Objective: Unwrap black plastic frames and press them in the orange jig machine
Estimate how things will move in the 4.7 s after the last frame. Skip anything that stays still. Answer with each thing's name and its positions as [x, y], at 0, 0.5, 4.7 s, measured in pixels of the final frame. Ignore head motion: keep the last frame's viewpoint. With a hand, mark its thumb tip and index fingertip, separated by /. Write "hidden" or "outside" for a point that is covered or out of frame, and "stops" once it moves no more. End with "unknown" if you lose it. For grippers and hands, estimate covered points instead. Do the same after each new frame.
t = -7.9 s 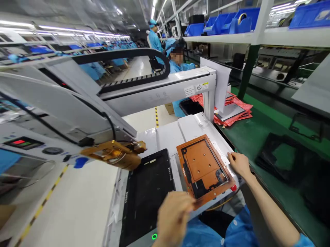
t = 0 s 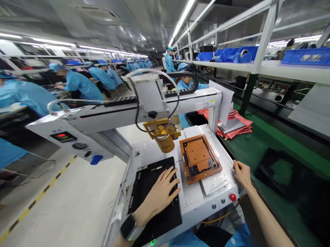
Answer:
black hinged jig lid: [155, 199] [146, 187] [99, 211]
left hand: [179, 188]/[180, 184] [166, 168]/[154, 179] outside
right hand: [234, 161]/[235, 171] [167, 224]/[173, 218] [176, 230]/[164, 231]

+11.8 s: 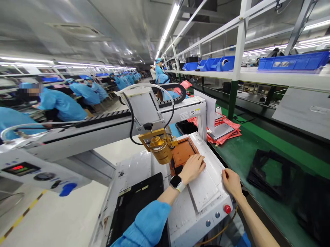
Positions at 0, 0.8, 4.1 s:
black plastic frame with corner plate: [183, 156] [183, 156] [235, 167]
orange hinged jig lid: [183, 157] [172, 183] hidden
left hand: [205, 164]/[205, 160] [202, 156]/[197, 169] unknown
right hand: [223, 170]/[224, 177] [206, 207]/[204, 204] [240, 192]/[238, 191]

